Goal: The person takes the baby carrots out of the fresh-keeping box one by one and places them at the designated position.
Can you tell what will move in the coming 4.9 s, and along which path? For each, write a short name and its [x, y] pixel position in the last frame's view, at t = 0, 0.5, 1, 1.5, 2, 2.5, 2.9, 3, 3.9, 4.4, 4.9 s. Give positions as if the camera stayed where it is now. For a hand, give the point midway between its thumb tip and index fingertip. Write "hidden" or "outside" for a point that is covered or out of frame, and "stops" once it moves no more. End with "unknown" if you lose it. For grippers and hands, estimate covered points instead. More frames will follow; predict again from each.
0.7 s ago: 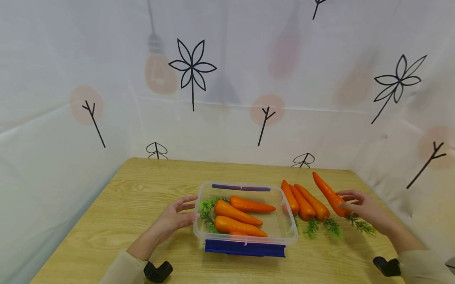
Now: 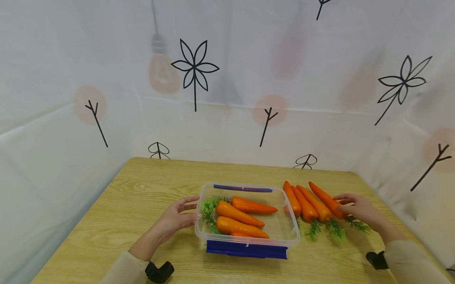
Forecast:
right hand: [341, 205] [338, 206] [341, 201] [335, 188] [319, 185] [302, 181] [285, 179] [283, 180] [248, 191] [246, 205] [249, 207]

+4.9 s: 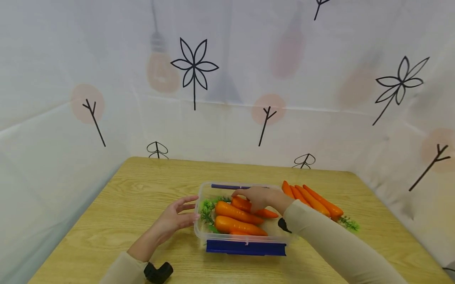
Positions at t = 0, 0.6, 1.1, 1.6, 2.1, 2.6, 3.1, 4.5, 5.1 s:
orange toy carrot with green leaves: [252, 207] [253, 203] [256, 195] [267, 186] [282, 182] [300, 183] [319, 186] [338, 200] [333, 202]
right hand: [249, 206] [249, 200] [254, 190] [267, 180] [283, 173] [301, 174] [322, 177] [341, 196] [337, 198]

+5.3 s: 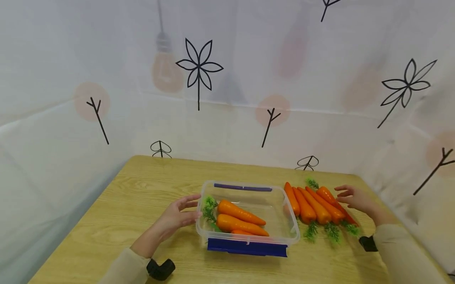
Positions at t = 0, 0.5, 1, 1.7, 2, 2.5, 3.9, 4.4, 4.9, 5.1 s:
orange toy carrot with green leaves: [240, 213] [240, 213] [240, 213] [240, 213] [240, 213] [240, 213] [240, 201] [245, 194] [257, 191] [265, 190]
right hand: [342, 195] [333, 178] [311, 170] [275, 171] [258, 177] [239, 192] [235, 199] [240, 189] [254, 183] [262, 182]

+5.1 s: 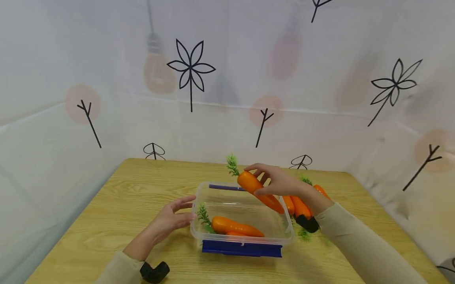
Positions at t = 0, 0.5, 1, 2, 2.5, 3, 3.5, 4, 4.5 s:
orange toy carrot with green leaves: [259, 190] [273, 193] [288, 194] [323, 194] [339, 195] [340, 201] [342, 206] stops
right hand: [256, 183] [271, 184] [286, 184] [325, 183] [341, 184] [342, 190] [345, 198] [339, 184] [325, 175]

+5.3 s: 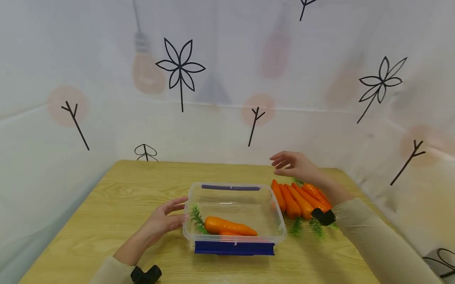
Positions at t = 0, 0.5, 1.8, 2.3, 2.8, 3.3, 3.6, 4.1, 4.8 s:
orange toy carrot with green leaves: [228, 227] [228, 227] [229, 228] [230, 221] [235, 205] [249, 195] [260, 192] [282, 193] [314, 194]
right hand: [279, 167] [249, 172] [217, 225] [218, 218] [227, 199] [242, 186] [254, 182] [278, 181] [313, 181]

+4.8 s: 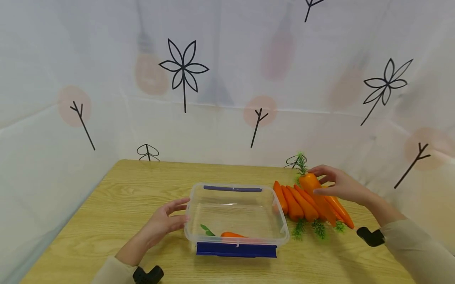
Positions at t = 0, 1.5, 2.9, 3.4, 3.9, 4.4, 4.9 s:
orange toy carrot with green leaves: [317, 196] [348, 206] stops
right hand: [317, 183] [350, 192] [315, 172] [289, 175] [264, 180] [236, 199] [230, 230]

